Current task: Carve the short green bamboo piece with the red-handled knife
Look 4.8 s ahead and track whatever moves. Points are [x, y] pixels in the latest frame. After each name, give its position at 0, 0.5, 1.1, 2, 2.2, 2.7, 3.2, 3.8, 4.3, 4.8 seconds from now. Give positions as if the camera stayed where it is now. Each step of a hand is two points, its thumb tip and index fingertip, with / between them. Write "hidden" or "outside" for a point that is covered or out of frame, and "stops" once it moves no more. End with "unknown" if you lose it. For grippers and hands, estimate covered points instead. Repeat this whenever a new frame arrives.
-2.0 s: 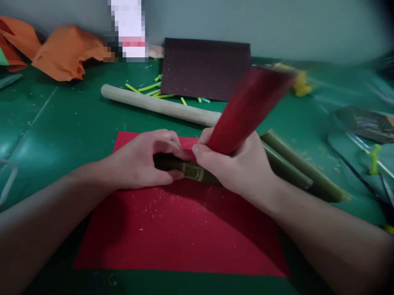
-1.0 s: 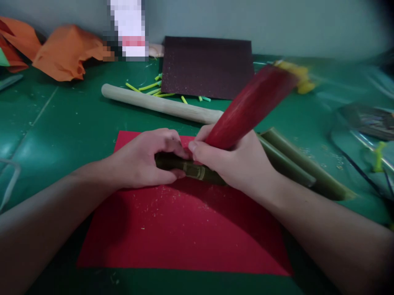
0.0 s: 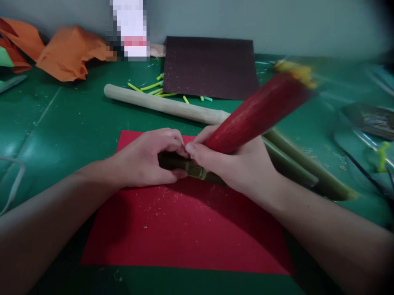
red-handled carving knife: [247, 120] [252, 113] [248, 111] [255, 110] [251, 110] [250, 109] [249, 110] [249, 113] [252, 120] [249, 120]
right hand: [186, 145]/[202, 156] [201, 147]/[226, 156] [201, 149]/[221, 157] [204, 145]/[222, 158] [201, 145]/[224, 157] [201, 145]/[223, 156] [195, 142]/[212, 157] [197, 149]/[218, 160] [188, 150]/[208, 162] [189, 152]/[213, 162]

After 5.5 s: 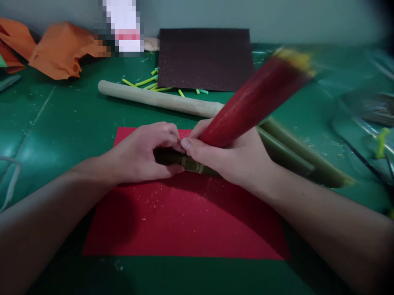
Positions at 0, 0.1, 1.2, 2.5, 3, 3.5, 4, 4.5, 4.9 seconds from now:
red-handled carving knife: [243, 108] [242, 108] [242, 107] [248, 96] [245, 97] [247, 96] [244, 96] [238, 101] [237, 103]
left hand: [181, 166]/[178, 162] [181, 165]/[177, 162] [181, 164]/[181, 161] [181, 165]/[184, 158] stops
right hand: [182, 142]/[206, 151] [183, 142]/[207, 152] [179, 140]/[197, 151] [202, 138]/[220, 149] [195, 138]/[212, 148] [196, 137]/[216, 148] [193, 136]/[219, 146] [178, 137]/[196, 149] [176, 138]/[196, 149]

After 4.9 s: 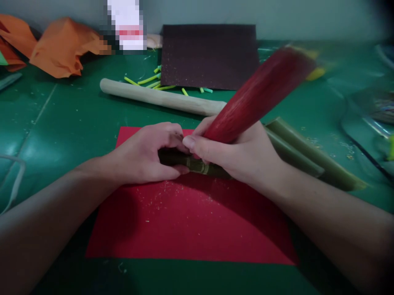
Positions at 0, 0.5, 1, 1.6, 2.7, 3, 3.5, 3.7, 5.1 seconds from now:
red-handled carving knife: [247, 103] [247, 99] [250, 105] [247, 104] [252, 100] [251, 106] [249, 97] [256, 95] [250, 104]
right hand: [182, 139]/[203, 150] [201, 141]/[223, 149] [181, 144]/[194, 150] [184, 140]/[195, 147] [187, 135]/[203, 147] [184, 140]/[201, 150] [199, 139]/[219, 147] [197, 135]/[221, 147] [184, 139]/[206, 150]

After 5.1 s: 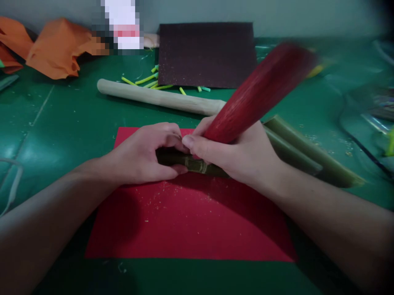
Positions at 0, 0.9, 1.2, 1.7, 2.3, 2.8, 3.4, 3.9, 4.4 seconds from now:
red-handled carving knife: [246, 102] [244, 95] [245, 93] [244, 101] [244, 95] [252, 94] [249, 92] [244, 99] [242, 93]
right hand: [181, 139]/[204, 149] [195, 139]/[219, 147] [192, 132]/[211, 145] [180, 138]/[199, 148] [188, 140]/[210, 147] [192, 133]/[217, 145] [195, 133]/[217, 145] [180, 138]/[203, 148] [198, 139]/[221, 149]

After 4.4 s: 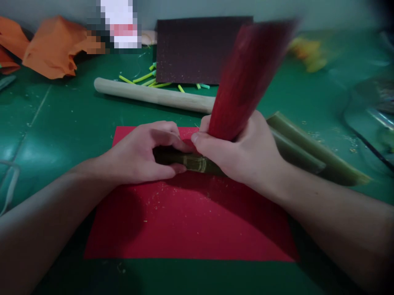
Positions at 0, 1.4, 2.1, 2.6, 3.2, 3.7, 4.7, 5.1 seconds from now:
red-handled carving knife: [241, 88] [297, 92] [269, 86] [267, 88] [262, 86] [216, 117] [134, 105] [99, 99]
short green bamboo piece: [191, 162] [189, 146] [187, 143] [187, 143] [172, 146] [172, 146] [181, 153] [170, 153]
left hand: [180, 166]/[186, 159] [186, 155]/[178, 152] [181, 149]/[177, 147] [181, 149]/[177, 145] [188, 132]/[190, 105] [226, 134]/[218, 101] unknown
right hand: [196, 137]/[220, 147] [197, 117]/[206, 134] [199, 112]/[209, 129] [198, 111]/[208, 127] [178, 111]/[199, 132] [170, 128]/[179, 134] [204, 155]/[199, 145] [181, 158]/[178, 147]

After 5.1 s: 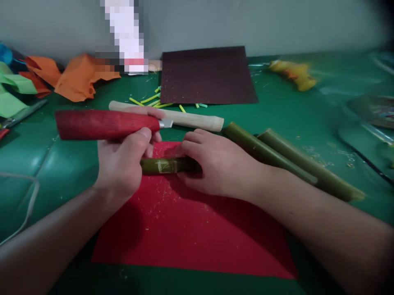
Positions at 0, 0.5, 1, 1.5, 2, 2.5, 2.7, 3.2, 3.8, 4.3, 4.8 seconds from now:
red-handled carving knife: [114, 125] [118, 140] [125, 141] [131, 141] [132, 141] [134, 139] [135, 138] [133, 139] [126, 140] [123, 145] [129, 143]
short green bamboo piece: [170, 166] [173, 167] [178, 167] stops
left hand: [148, 128]/[161, 119] [168, 137]/[166, 157] [174, 150]/[170, 167] [179, 156]/[171, 173] [181, 157]/[173, 171] [181, 159]/[173, 171] [182, 155]/[174, 166] [183, 157]/[174, 170] [178, 151]/[171, 166] [180, 154]/[174, 163] [180, 158]/[173, 169]
right hand: [181, 171]/[178, 160] [173, 175]/[179, 164] [171, 177]/[180, 167] stops

